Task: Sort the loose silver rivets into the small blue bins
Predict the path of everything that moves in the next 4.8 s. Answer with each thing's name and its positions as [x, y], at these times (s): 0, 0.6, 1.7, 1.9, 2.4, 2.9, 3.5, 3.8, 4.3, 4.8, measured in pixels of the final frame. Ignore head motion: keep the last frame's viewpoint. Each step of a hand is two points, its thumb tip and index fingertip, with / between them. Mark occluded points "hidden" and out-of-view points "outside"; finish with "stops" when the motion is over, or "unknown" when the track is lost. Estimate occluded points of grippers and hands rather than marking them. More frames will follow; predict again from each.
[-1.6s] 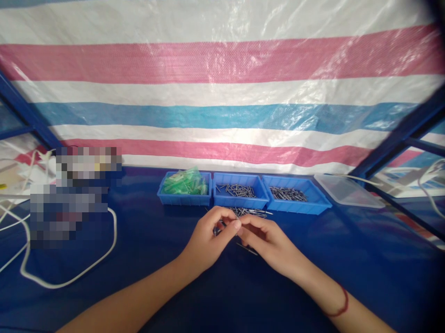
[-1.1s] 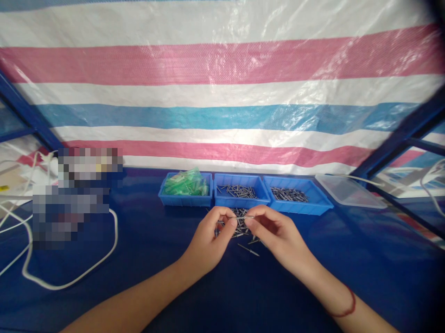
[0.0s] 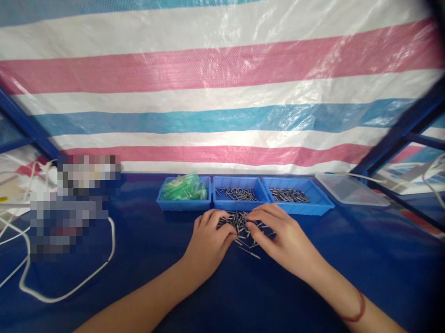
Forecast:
silver rivet: [246, 223] [237, 227] [262, 201] hidden hidden hidden hidden hidden hidden hidden
silver rivet: hidden hidden hidden hidden hidden hidden [238, 233] [229, 219] [231, 224] [232, 224]
left hand: [234, 235]/[236, 236] [235, 228]/[236, 224] [234, 233]/[237, 224] [241, 247]/[241, 226] [244, 258]/[237, 221] [243, 255]/[241, 226] [237, 238]/[239, 230] [227, 221]/[228, 221] [228, 222]/[228, 220] [230, 223]/[232, 224]
right hand: [252, 225]/[246, 224] [241, 233]/[238, 240] [271, 205]/[269, 206] [295, 190]/[296, 187] [269, 254]/[262, 221] [256, 245]/[245, 235] [248, 233]/[245, 239] [233, 222]/[232, 226] [232, 229]/[230, 238] [233, 232]/[230, 237]

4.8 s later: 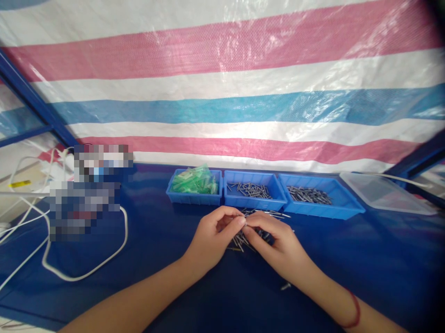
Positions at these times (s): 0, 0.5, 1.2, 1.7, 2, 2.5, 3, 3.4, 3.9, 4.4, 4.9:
silver rivet: [286, 287] [286, 287] [286, 287] [279, 273] [266, 264] [254, 245] [262, 234] [258, 234] [259, 235] [258, 223] [309, 190]
left hand: [243, 221]/[245, 221] [242, 220]/[243, 219] [255, 264]/[257, 232] [255, 268]/[257, 234] [259, 256]/[253, 225] [247, 232]/[252, 241] [255, 238]/[258, 241] [254, 236]/[252, 239] [254, 238]/[253, 240] [246, 228]/[246, 224] [251, 252]/[256, 237]
right hand: [246, 230]/[242, 235] [253, 224]/[247, 222] [310, 185]/[308, 185] [285, 271]/[285, 274] [275, 262]/[282, 271] [263, 241]/[259, 249] [261, 231]/[261, 226] [257, 231]/[257, 235] [257, 230]/[254, 236] [262, 223]/[260, 229] [307, 187]/[309, 189]

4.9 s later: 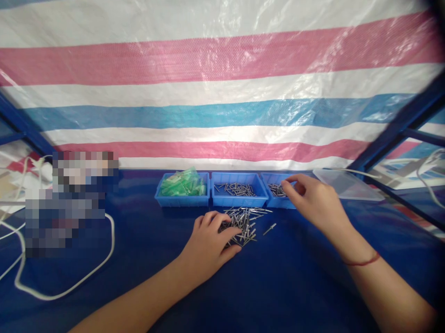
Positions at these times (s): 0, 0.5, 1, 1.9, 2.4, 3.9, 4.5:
silver rivet: hidden [244, 221] [242, 210] [238, 221] [239, 217] hidden hidden
left hand: [238, 248]/[242, 234] [243, 245]/[244, 239] [231, 221]/[232, 224] [236, 227]/[238, 228] [235, 224]/[235, 227] [232, 229]/[233, 228] [231, 220]/[234, 221]
right hand: [283, 185]/[286, 186] [250, 219]/[249, 224] [250, 214]/[247, 216] [243, 222]/[241, 223] [244, 221]/[239, 221] [252, 214]/[251, 219] [245, 218]/[243, 221]

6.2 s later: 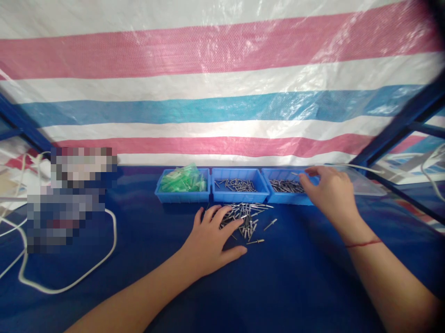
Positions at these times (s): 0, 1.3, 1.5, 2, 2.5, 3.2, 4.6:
left hand: [245, 251]/[244, 222] [235, 230]/[238, 219] [235, 226]/[237, 214] [230, 217]/[234, 217] [230, 217]/[234, 219] [228, 216]/[232, 213] [243, 246]/[241, 218]
right hand: [303, 174]/[303, 173] [244, 223]/[238, 225] [245, 218]/[238, 218] [243, 222]/[238, 219] [238, 223]/[232, 223] [239, 219]/[238, 221] [247, 240]/[239, 227]

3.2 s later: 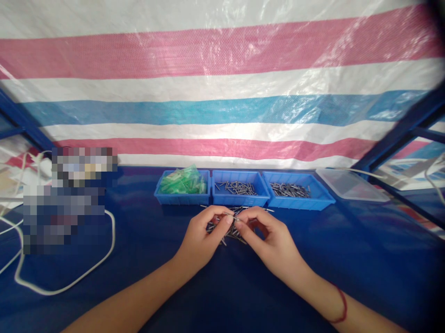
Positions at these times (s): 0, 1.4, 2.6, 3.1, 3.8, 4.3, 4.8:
silver rivet: hidden hidden [245, 210] [236, 221] [235, 224] [235, 216] [283, 182]
left hand: [228, 220]/[232, 217] [243, 250]/[241, 222] [235, 231]/[237, 222] [233, 223]/[233, 222] [230, 220]/[233, 222] [226, 216]/[230, 216] [230, 223]/[235, 217]
right hand: [239, 223]/[238, 225] [247, 244]/[239, 230] [252, 213]/[246, 212] [238, 221]/[236, 224] [235, 229]/[233, 240] [240, 222]/[236, 223] [289, 186]/[282, 187]

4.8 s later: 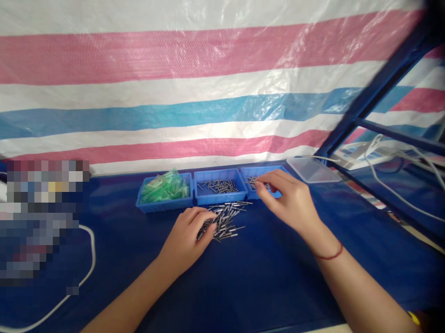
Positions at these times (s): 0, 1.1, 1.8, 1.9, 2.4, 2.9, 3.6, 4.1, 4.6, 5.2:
silver rivet: hidden hidden [227, 281] [227, 281] [227, 281] [227, 281] [227, 281] [240, 249] [220, 234] [222, 232]
left hand: [212, 225]/[216, 218] [220, 236]/[225, 231] [215, 225]/[216, 224] [216, 226]/[218, 226] [219, 230]/[221, 229] [216, 226]/[217, 224] [243, 265]/[249, 254] [229, 246]/[232, 249] [216, 230]/[221, 232] [219, 229]/[220, 235]
right hand: [259, 186]/[254, 186] [216, 292]/[221, 303] [225, 222]/[228, 225] [226, 222]/[227, 225] [224, 224]/[222, 227] [224, 225]/[222, 227] [263, 181]/[264, 173] [233, 220]/[228, 219] [225, 236]/[220, 238] [226, 240]/[223, 242]

